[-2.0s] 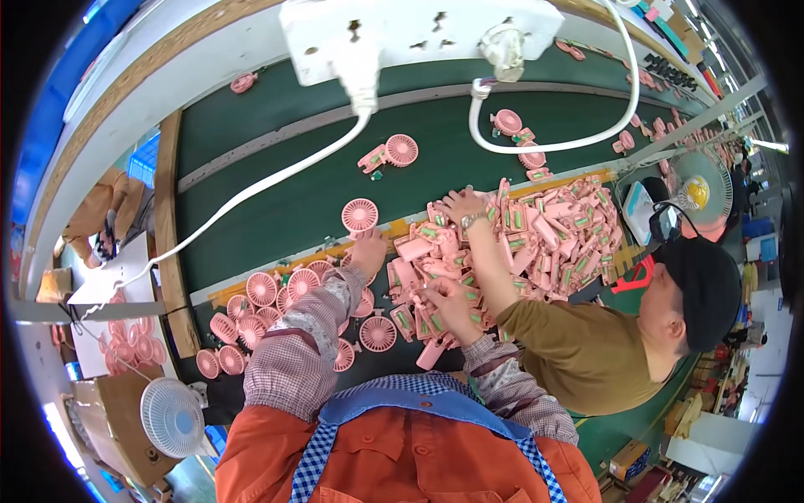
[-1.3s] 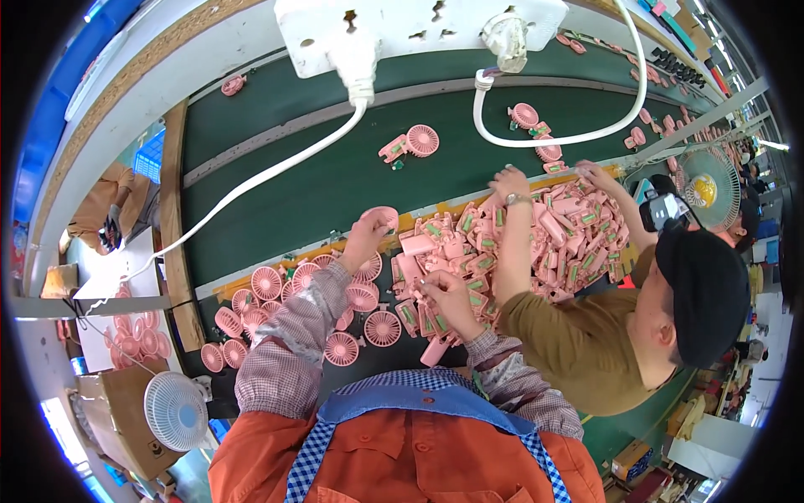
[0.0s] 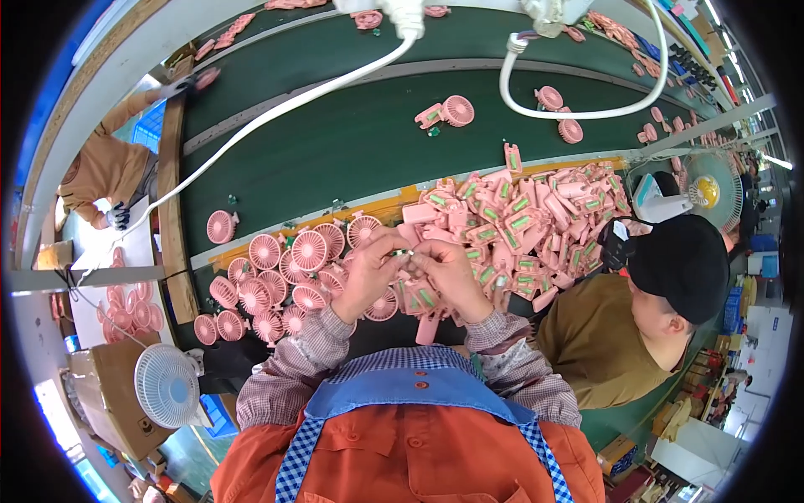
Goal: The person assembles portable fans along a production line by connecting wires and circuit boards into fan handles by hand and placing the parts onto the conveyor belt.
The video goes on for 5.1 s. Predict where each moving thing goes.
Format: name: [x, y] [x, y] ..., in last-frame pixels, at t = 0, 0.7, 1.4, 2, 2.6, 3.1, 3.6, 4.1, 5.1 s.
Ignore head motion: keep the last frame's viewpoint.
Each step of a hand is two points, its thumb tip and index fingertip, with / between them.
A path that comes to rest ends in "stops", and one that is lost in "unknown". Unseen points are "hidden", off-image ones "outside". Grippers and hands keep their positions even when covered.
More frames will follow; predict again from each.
pink round fan head with circuit board: hidden hidden hidden hidden hidden hidden [390, 211] [377, 87] [443, 171]
pink fan handle with green battery: [423, 296] [418, 298] [406, 300] [405, 296] [410, 294] [413, 295] [407, 190] [365, 70] [429, 165]
pink round fan head with circuit board: [221, 226] [221, 226] [221, 226] [221, 226] [221, 226] [221, 226] [221, 226] [221, 226] [317, 146]
left hand: [404, 259]/[409, 249] [401, 268]/[411, 253] [393, 260]/[395, 254] [393, 264]/[399, 259] [399, 273]/[401, 271] [402, 284]/[401, 281] [392, 207]/[392, 209] [381, 138]/[382, 137] [337, 169]/[334, 168]
right hand: [414, 255]/[409, 257] [416, 264]/[415, 266] [415, 268]/[416, 264] [414, 267]/[421, 266] [416, 273]/[420, 270] [414, 284]/[419, 279] [452, 209]/[454, 199] [459, 202]/[456, 199] [464, 233]/[456, 229]

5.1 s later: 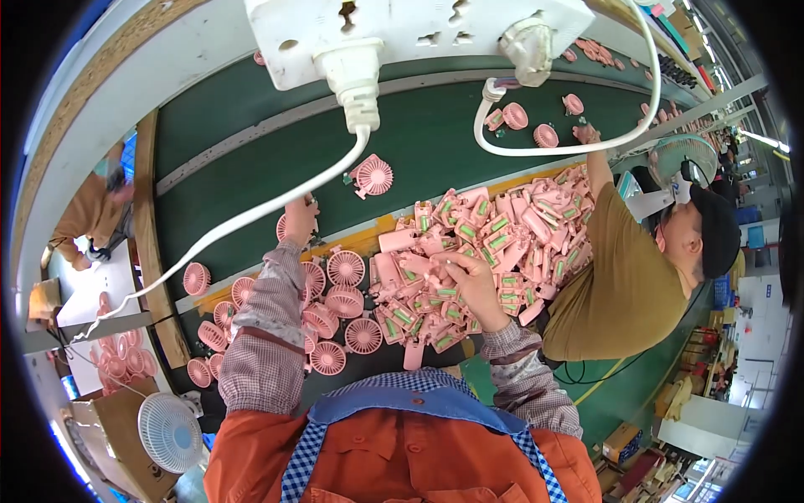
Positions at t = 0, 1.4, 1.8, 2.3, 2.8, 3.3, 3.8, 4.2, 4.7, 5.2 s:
pink round fan head with circuit board: [288, 228] [384, 412] [389, 417] hidden hidden hidden [366, 242] [364, 186] [376, 193] [376, 193]
pink fan handle with green battery: [440, 279] [416, 395] [415, 399] [410, 388] [407, 378] [412, 358] [382, 215] [344, 165] [338, 191] [338, 191]
left hand: [312, 204]/[309, 202] [392, 325]/[397, 316] [397, 338]/[402, 333] [393, 342]/[395, 336] [395, 343]/[397, 336] [394, 334]/[398, 325] [366, 205]/[365, 207] [345, 171]/[346, 169] [320, 219]/[321, 219] [356, 244]/[350, 245]
right hand: [447, 265]/[439, 262] [411, 324]/[412, 324] [415, 340]/[420, 340] [411, 339]/[415, 338] [406, 338]/[411, 338] [405, 331]/[410, 330] [432, 222]/[428, 221] [426, 244]/[427, 241] [447, 258]/[445, 261] [430, 305]/[427, 306]

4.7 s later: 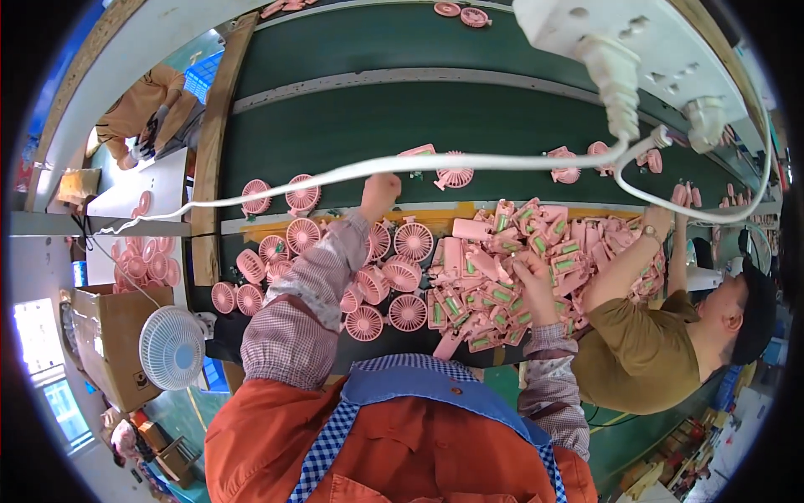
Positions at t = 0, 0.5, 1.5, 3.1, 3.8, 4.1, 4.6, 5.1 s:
pink round fan head with circuit board: [413, 241] [415, 254] [442, 381] [442, 420] [458, 425] [466, 431] [462, 421] [457, 390]
pink fan handle with green battery: hidden [478, 339] [471, 400] [480, 404] [496, 406] [503, 409] [492, 404] [475, 389]
left hand: [393, 185]/[394, 185] [422, 220]/[414, 219] [442, 316]/[446, 307] [445, 346]/[450, 342] [440, 343]/[447, 337] [438, 346]/[445, 340] [439, 351]/[448, 349] [442, 333]/[448, 330]
right hand: [513, 262]/[510, 264] [485, 303]/[481, 304] [464, 327]/[468, 323] [462, 350]/[469, 352] [462, 352]/[472, 360] [460, 355]/[471, 363] [460, 356]/[471, 359] [457, 335]/[467, 337]

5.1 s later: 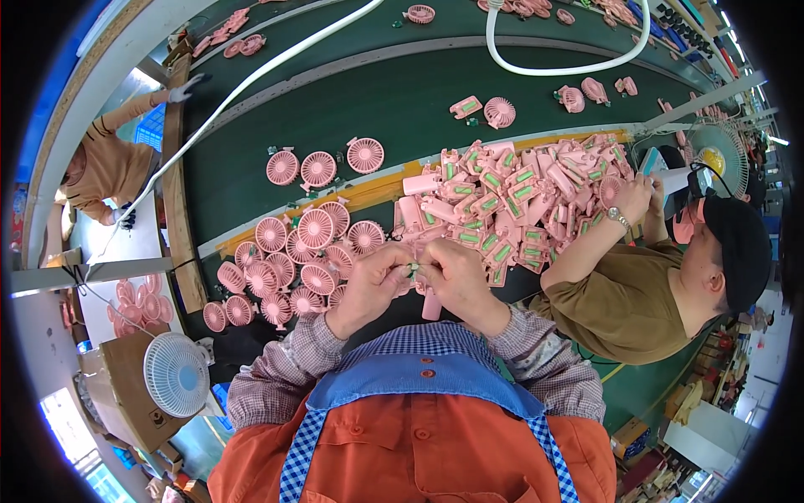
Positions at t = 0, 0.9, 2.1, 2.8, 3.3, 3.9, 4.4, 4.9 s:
pink round fan head with circuit board: [404, 284] [433, 73] [503, 77] stops
pink fan handle with green battery: [422, 279] [433, 47] [474, 90] stops
pink round fan head with circuit board: [366, 155] [366, 155] [366, 155] [417, 134] [406, 203] [412, 273] [406, 271] [403, 270]
pink fan handle with green battery: hidden hidden hidden [452, 241] [430, 253] [438, 274] [429, 267] [429, 265]
left hand: [408, 269]/[411, 263] [413, 95]/[416, 94] [391, 144]/[396, 136] [417, 145]/[412, 145] [400, 175]/[411, 186] [421, 231]/[421, 226] [417, 244]/[422, 233] [412, 243]/[414, 237]
right hand: [422, 266]/[432, 265] [453, 171]/[459, 172] [487, 206]/[483, 203] [461, 217]/[459, 211] [441, 221]/[439, 216] [429, 240]/[431, 238] [428, 245]/[430, 240] [430, 246]/[432, 242]

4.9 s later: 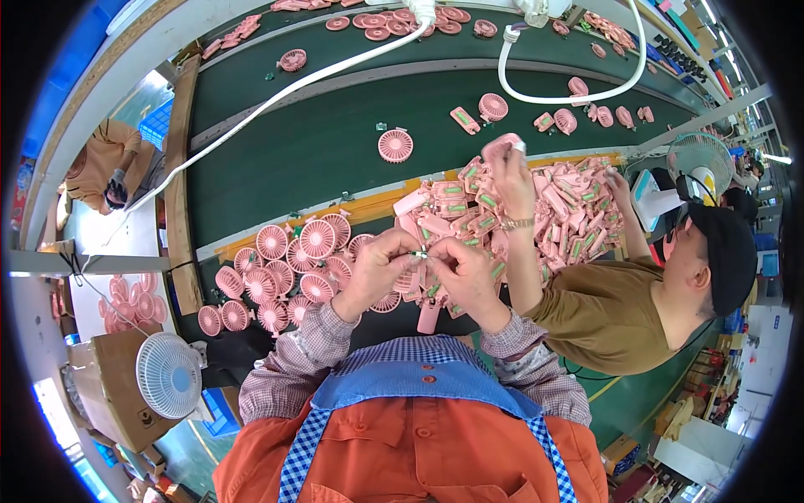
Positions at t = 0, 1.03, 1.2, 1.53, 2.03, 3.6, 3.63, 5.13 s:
pink round fan head with circuit board: [407, 280] [408, 304] [407, 303] [408, 286] [421, 214] [373, 179] stops
pink fan handle with green battery: [428, 279] [426, 302] [426, 301] [421, 282] [419, 191] [428, 140] stops
pink round fan head with circuit board: [318, 238] [318, 238] [318, 238] [318, 238] [318, 238] hidden hidden [382, 287]
left hand: [414, 257]/[416, 251] [408, 267]/[413, 260] [408, 273]/[412, 266] [410, 273]/[412, 266] [404, 192]/[405, 193] [347, 202]/[349, 192] [346, 200]/[348, 192] [391, 265]/[395, 260]
right hand: [431, 260]/[434, 256] [429, 267]/[431, 264] [428, 271]/[430, 269] [424, 268]/[428, 268] [467, 254]/[467, 247] [422, 273]/[415, 263] [423, 272]/[416, 262] [409, 268]/[413, 263]

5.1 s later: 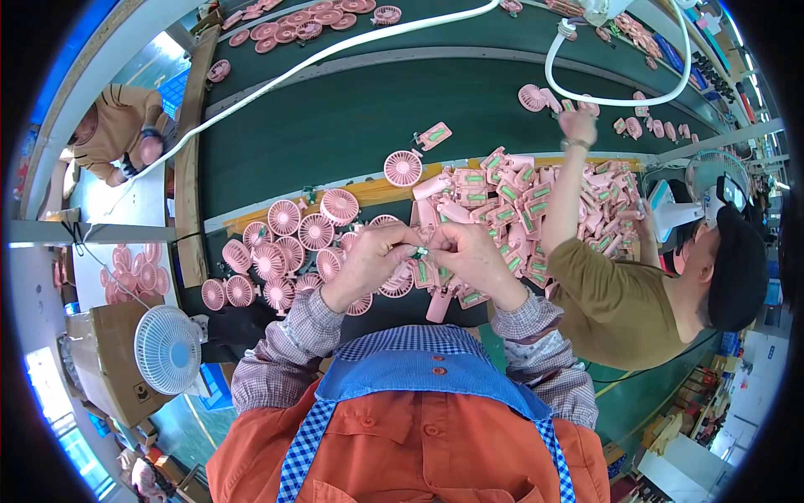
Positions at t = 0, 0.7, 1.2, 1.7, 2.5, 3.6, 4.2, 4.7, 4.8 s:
pink round fan head with circuit board: [400, 273] [407, 254] [401, 264] [430, 263] [393, 136] [368, 122] stops
pink fan handle with green battery: [423, 270] [425, 262] [424, 264] [437, 260] [404, 104] [339, 130] stops
pink round fan head with circuit board: hidden hidden hidden hidden hidden [280, 220] [290, 219] [340, 234] [355, 237]
pink fan handle with green battery: hidden hidden hidden hidden hidden [437, 254] [409, 247] [419, 253] [419, 254]
left hand: [412, 250]/[417, 245] [410, 239]/[414, 233] [408, 252]/[412, 244] [415, 254]/[419, 248] [367, 126]/[372, 124] [301, 192]/[301, 188] [303, 195]/[298, 196] [334, 216]/[331, 215] [350, 224]/[347, 220]
right hand: [430, 255]/[434, 250] [428, 242]/[434, 241] [430, 249]/[435, 247] [427, 254]/[433, 249] [486, 250]/[483, 235] [461, 251]/[457, 247] [437, 251]/[430, 252] [431, 239]/[422, 237] [432, 243]/[422, 237]

